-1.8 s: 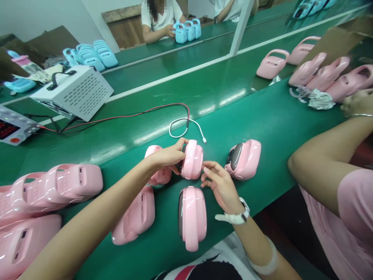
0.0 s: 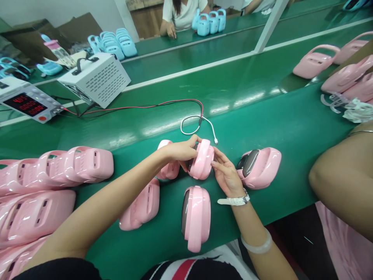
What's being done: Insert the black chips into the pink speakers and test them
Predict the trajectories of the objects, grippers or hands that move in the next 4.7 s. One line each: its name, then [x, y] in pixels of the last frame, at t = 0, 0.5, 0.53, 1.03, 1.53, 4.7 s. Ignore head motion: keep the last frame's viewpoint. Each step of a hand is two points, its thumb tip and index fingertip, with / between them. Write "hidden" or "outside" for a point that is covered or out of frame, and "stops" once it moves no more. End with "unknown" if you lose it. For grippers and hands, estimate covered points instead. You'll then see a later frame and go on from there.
pink speaker: [202, 159] [201, 159] [202, 159] [201, 160] [200, 155] [225, 89]
pink speaker: [168, 162] [168, 162] [168, 162] [168, 162] [168, 162] [70, 204]
left hand: [201, 159]/[205, 147] [199, 159]/[205, 147] [199, 160]/[205, 147] [200, 161]/[206, 147] [201, 148]/[205, 134] [67, 200]/[50, 179]
right hand: [210, 161]/[212, 147] [211, 161]/[213, 148] [211, 161]/[213, 148] [209, 161]/[212, 148] [211, 163]/[211, 159] [125, 118]/[141, 121]

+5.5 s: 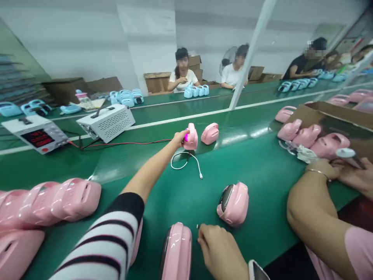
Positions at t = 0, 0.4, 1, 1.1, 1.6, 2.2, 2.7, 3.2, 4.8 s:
pink speaker: [191, 138] [209, 137] stops
pink speaker: [234, 204] [234, 204] [238, 199] [238, 200] [239, 201] [222, 196] [161, 162] [174, 138] [189, 136]
pink speaker: [137, 241] [137, 241] [137, 241] [137, 241] [137, 241] [137, 241] [137, 241] [137, 241] [108, 233]
small black chip: hidden hidden hidden hidden hidden [248, 201] [217, 231] stops
left hand: [189, 130]/[188, 133] [195, 134]/[194, 130] [241, 197]/[238, 187] [241, 198]/[238, 188] [239, 198]/[235, 188] [224, 192]/[220, 180] [153, 151]/[158, 150] [63, 264]/[81, 244] unknown
right hand: [200, 239]/[195, 238] [242, 232]/[236, 233] [251, 204]/[250, 190] [250, 205]/[250, 190] [250, 208]/[249, 191] [249, 209]/[249, 204] [164, 155]/[169, 153] [172, 125]/[174, 127] [120, 232]/[131, 192]

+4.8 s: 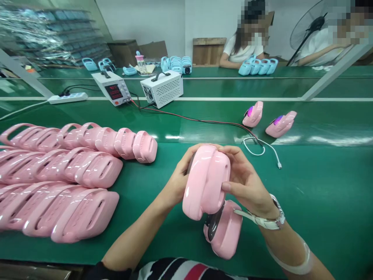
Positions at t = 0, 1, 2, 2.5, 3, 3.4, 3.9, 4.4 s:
pink speaker: [224, 229] [224, 229] [224, 229] [224, 229] [232, 222] [209, 206] [206, 210] [201, 193]
pink speaker: [206, 180] [202, 177] [225, 149] [237, 127] [248, 108] [261, 110] stops
right hand: [220, 184]/[221, 153] [219, 180]/[214, 147] [234, 144]/[233, 144] unknown

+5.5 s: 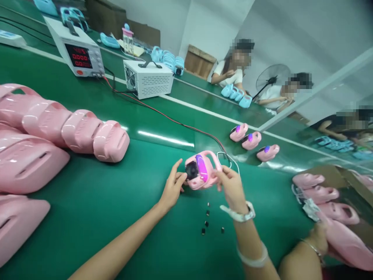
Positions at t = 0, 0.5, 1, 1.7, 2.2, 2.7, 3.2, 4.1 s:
pink speaker: [202, 170] [222, 156] [241, 143] stops
pink speaker: [111, 142] [111, 142] [112, 142] [163, 173] [173, 208] stops
small black chip: [223, 229] [223, 229] [223, 229] [226, 229] [186, 218] [182, 211] [179, 213] hidden
left hand: [186, 172]/[182, 161] [184, 172]/[188, 171] [112, 143]/[103, 131] [167, 179]/[156, 151] [159, 185]/[163, 178] [166, 194]/[172, 185] [166, 196]/[168, 186] [174, 202]/[171, 188]

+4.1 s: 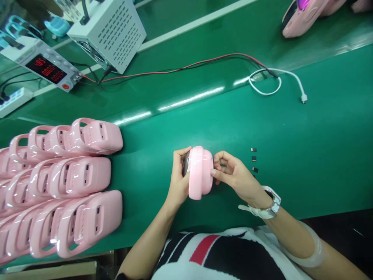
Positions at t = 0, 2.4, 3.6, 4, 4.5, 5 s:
pink speaker: [99, 137] [199, 112] [203, 128] [210, 119] stops
small black chip: [254, 149] hidden [221, 127] [222, 125] [224, 121] [224, 121]
left hand: [197, 164]/[190, 152] [177, 154]/[180, 157] [204, 112]/[205, 109] [209, 107]/[210, 100] stops
right hand: [203, 173]/[213, 165] [159, 159]/[141, 154] [219, 130]/[231, 126] [218, 118]/[232, 116] [227, 119]/[228, 116] [226, 120]/[228, 117]

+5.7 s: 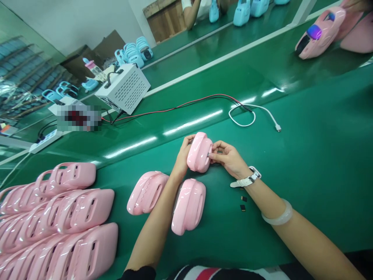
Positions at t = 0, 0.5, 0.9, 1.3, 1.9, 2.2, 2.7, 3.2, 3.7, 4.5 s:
pink speaker: [199, 152] [201, 153] [201, 153] [201, 153] [200, 153] [201, 154] [199, 154] [187, 161] stops
left hand: [197, 143]/[198, 137] [198, 144]/[198, 136] [196, 145]/[196, 136] [195, 147]/[196, 137] [195, 147]/[195, 138] [195, 147]/[195, 138] [196, 146]/[196, 137] [181, 190]/[181, 166] [189, 199]/[190, 180] [189, 202]/[189, 181]
right hand: [206, 157]/[213, 150] [206, 162]/[216, 152] [200, 208]/[204, 190] [198, 213]/[205, 189] [196, 212]/[203, 189] [196, 214]/[203, 188] [197, 212]/[203, 189] [197, 213]/[203, 188] [197, 209]/[203, 189] [197, 208]/[203, 190]

